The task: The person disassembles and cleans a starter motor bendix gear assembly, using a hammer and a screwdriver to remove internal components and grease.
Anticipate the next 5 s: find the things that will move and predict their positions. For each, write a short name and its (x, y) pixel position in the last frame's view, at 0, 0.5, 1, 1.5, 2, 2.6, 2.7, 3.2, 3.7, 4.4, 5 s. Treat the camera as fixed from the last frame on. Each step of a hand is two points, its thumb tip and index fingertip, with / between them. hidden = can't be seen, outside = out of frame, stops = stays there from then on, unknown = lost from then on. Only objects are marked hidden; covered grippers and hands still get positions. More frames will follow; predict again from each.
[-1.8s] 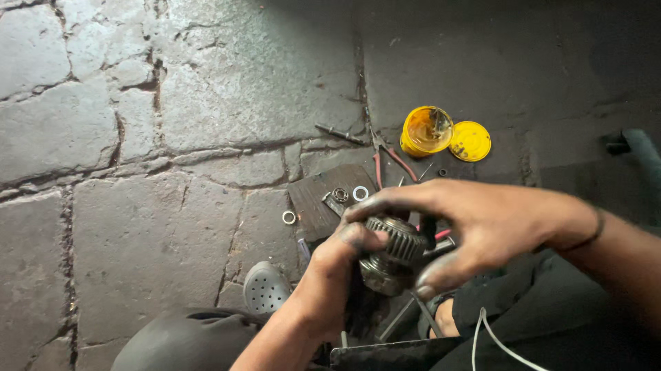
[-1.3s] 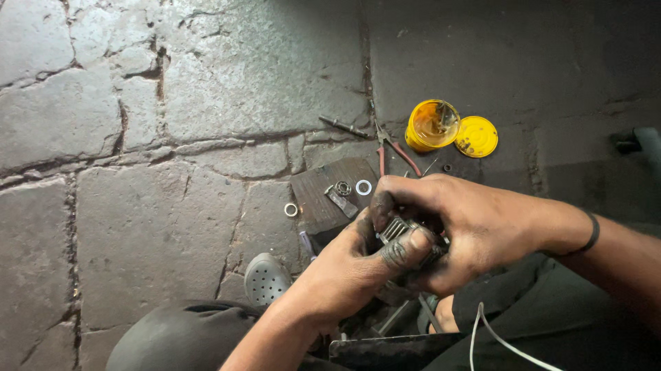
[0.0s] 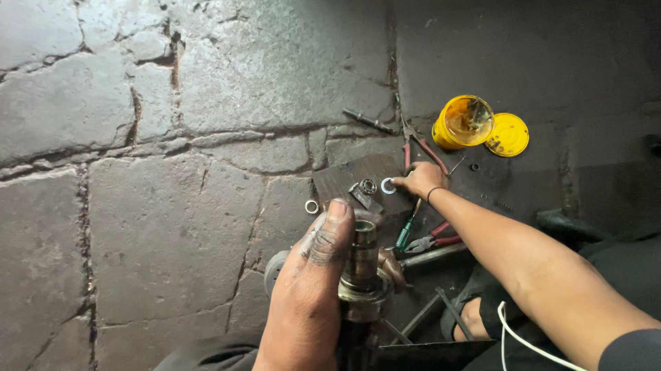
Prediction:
bendix drive shaft with clutch housing and pinion: (362, 294) (362, 281) (377, 297) (430, 322) (431, 325) (425, 314) (426, 313) (413, 293) (419, 280) (408, 288) (416, 293)
toothed steel gear: hidden hidden (436, 187) (511, 280) (512, 287) (499, 284) (498, 283) (499, 258) (475, 271) (478, 223) (457, 232)
flat silver washer: (388, 185) (396, 189) (458, 257) hidden hidden hidden hidden hidden hidden hidden hidden
left hand: (339, 196)/(381, 230) (339, 203)/(375, 226) (338, 208)/(395, 273) (400, 255)/(434, 233) (419, 251)/(432, 230) (429, 257)/(427, 228) (427, 257)/(429, 228) (392, 228)/(411, 224) (397, 221)/(401, 228) (372, 201)/(402, 216) (395, 201)/(407, 203)
right hand: (392, 183)/(409, 174) (401, 187)/(407, 182) (411, 174)/(409, 180) (471, 250)/(452, 249) (462, 245)/(449, 257) (461, 247)/(448, 256) (459, 247)/(446, 255) (459, 273)/(428, 228) (440, 300)/(425, 267) (536, 250)/(453, 192) (500, 265)/(439, 199)

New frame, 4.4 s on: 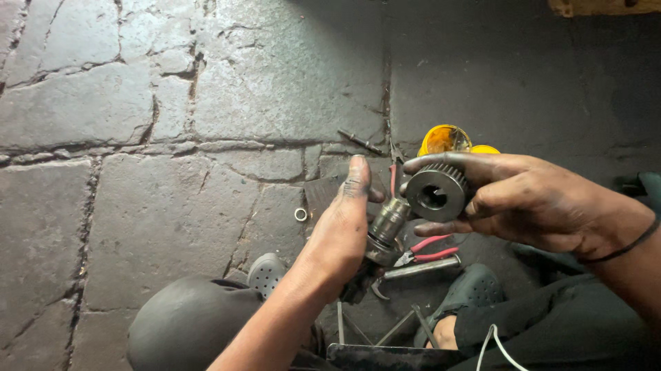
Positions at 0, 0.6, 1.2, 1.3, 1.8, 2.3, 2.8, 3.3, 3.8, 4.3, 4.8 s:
bendix drive shaft with clutch housing and pinion: (380, 247) (387, 254) (386, 256) (386, 256) (389, 254) (383, 259) (354, 221) (378, 222) (368, 198) (406, 184) (346, 186)
toothed steel gear: (437, 193) (422, 204) (412, 218) (412, 219) (401, 227) (394, 240) (352, 194) (374, 195) (356, 175) (380, 177) (337, 163)
left hand: (354, 165)/(381, 196) (372, 165)/(387, 187) (378, 169)/(359, 185) (378, 169)/(359, 186) (384, 170)/(349, 187) (392, 192)/(375, 191) (332, 162)/(367, 186) (346, 163)/(390, 180) (331, 157)/(373, 170) (361, 168)/(375, 167) (303, 148)/(349, 162)
right hand: (476, 208)/(421, 172) (454, 229)/(411, 179) (438, 244)/(400, 187) (434, 244)/(397, 189) (410, 242)/(387, 210) (429, 247)/(396, 205) (376, 309)/(379, 175) (380, 261)/(386, 167) (379, 235)/(407, 179) (410, 217)/(424, 171) (390, 190)/(389, 185)

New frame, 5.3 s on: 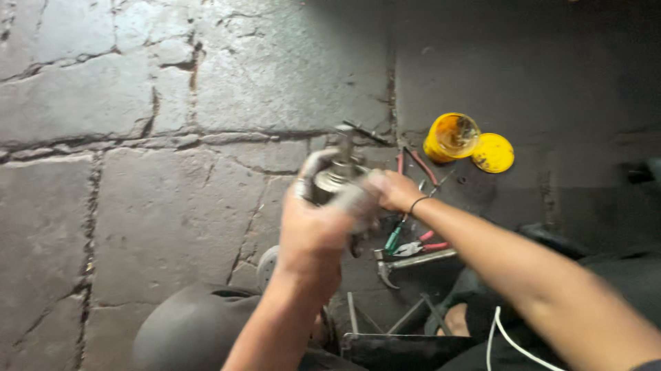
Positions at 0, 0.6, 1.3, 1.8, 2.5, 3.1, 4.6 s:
bendix drive shaft with clutch housing and pinion: (339, 196) (372, 205) (418, 208) (410, 216) (412, 219) (408, 217) (401, 224)
toothed steel gear: (339, 182) (366, 209) (408, 215) (411, 213) (412, 218) (408, 216) (411, 193)
steel ball bearing: hidden hidden (468, 170) (444, 193) (438, 203) (437, 197) (415, 155)
left hand: (377, 182)/(363, 161) (402, 225)/(382, 186) (453, 247)/(397, 169) (456, 240)/(407, 159) (453, 249)/(412, 154) (464, 247)/(415, 154) (379, 152)/(414, 144)
right hand: (369, 200)/(371, 187) (376, 187)/(373, 173) (493, 194)/(456, 139) (470, 232)/(432, 168) (469, 243)/(430, 175) (463, 243)/(437, 171) (441, 231)/(426, 148)

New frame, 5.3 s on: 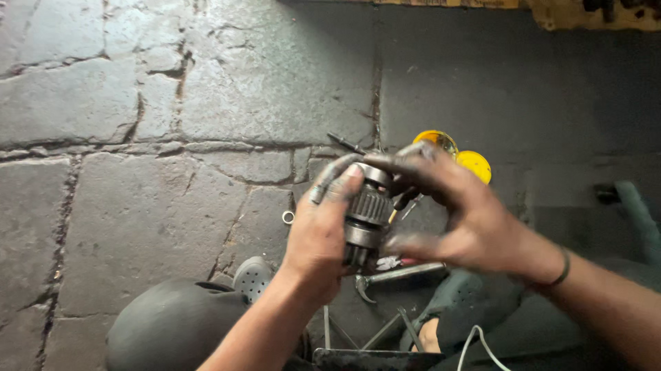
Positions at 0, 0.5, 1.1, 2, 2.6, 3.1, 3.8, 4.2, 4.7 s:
bendix drive shaft with clutch housing and pinion: (362, 235) (365, 232) (359, 238) (359, 248) (358, 222) stops
toothed steel gear: (370, 206) (374, 206) (362, 209) (365, 225) (356, 215) stops
steel ball bearing: (374, 175) (379, 171) (367, 172) (383, 192) (389, 202) (390, 201) (382, 195) stops
steel claw hammer: (399, 274) (399, 274) (402, 274) (534, 167) (552, 163) (532, 156) (557, 151) (544, 154) (522, 161)
left hand: (354, 170)/(373, 162) (359, 172)/(380, 172) (330, 157)/(384, 152) (362, 174)/(389, 178) (401, 230)/(393, 186) (404, 235)/(394, 187) (397, 228)/(384, 177) stops
right hand: (390, 251)/(375, 157) (387, 219)/(387, 208) (382, 279)/(374, 267) (507, 144)/(498, 129) (484, 199)/(468, 185) (469, 187)/(455, 181) (456, 175)/(446, 171) (457, 172)/(444, 168) (464, 188)/(448, 175)

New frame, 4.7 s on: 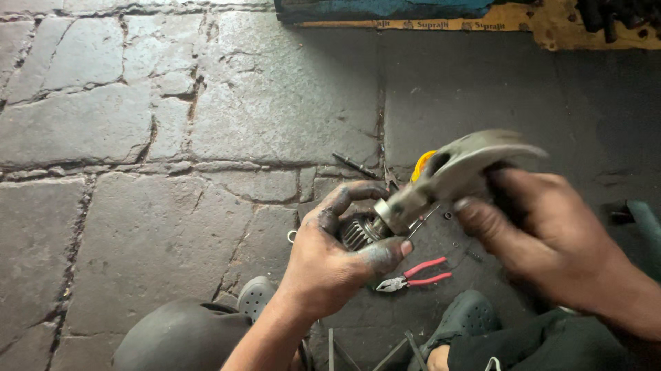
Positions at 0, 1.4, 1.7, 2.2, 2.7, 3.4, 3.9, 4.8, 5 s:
bendix drive shaft with clutch housing and pinion: (359, 243) (344, 242) (347, 232) (358, 227) (356, 234) (355, 225) (358, 230) stops
toothed steel gear: (359, 233) (343, 214) (340, 207) (345, 207) (349, 226) (355, 223) (358, 228) stops
steel ball bearing: (388, 218) (348, 188) (339, 181) (335, 192) (343, 219) (356, 216) (360, 224) stops
steel claw hammer: (494, 201) (483, 222) (400, 274) (393, 254) (500, 247) (482, 261) (458, 272) (399, 255) (399, 254)
left hand: (403, 251)/(387, 200) (361, 208)/(356, 191) (361, 201)/(351, 181) (362, 201)/(346, 186) (366, 218)/(348, 213) (367, 222)/(347, 208) (369, 230)/(351, 215) stops
right hand: (466, 209)/(451, 195) (451, 168)/(446, 176) (379, 225)/(367, 232) (377, 211)/(372, 215) (497, 205)/(474, 208) (471, 231)/(459, 238) (439, 244)/(439, 249) (382, 239)/(391, 234) (382, 240)/(392, 230)

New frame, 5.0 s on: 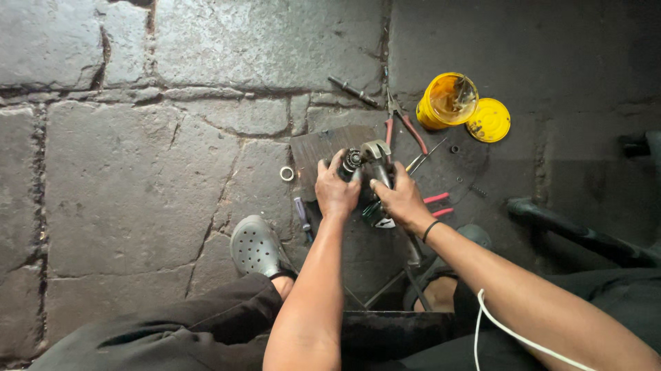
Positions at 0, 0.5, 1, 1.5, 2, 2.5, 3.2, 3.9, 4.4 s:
left hand: (359, 171)/(344, 151) (355, 166)/(343, 156) (350, 162)/(347, 158) (350, 164)/(344, 160) (350, 163)/(345, 158) (350, 165)/(344, 161) (349, 164)/(345, 160) (350, 163)/(342, 165) (350, 163)/(342, 167)
right hand: (374, 182)/(386, 169) (374, 181)/(383, 175) (375, 178)/(385, 172) (379, 171)/(384, 165) stops

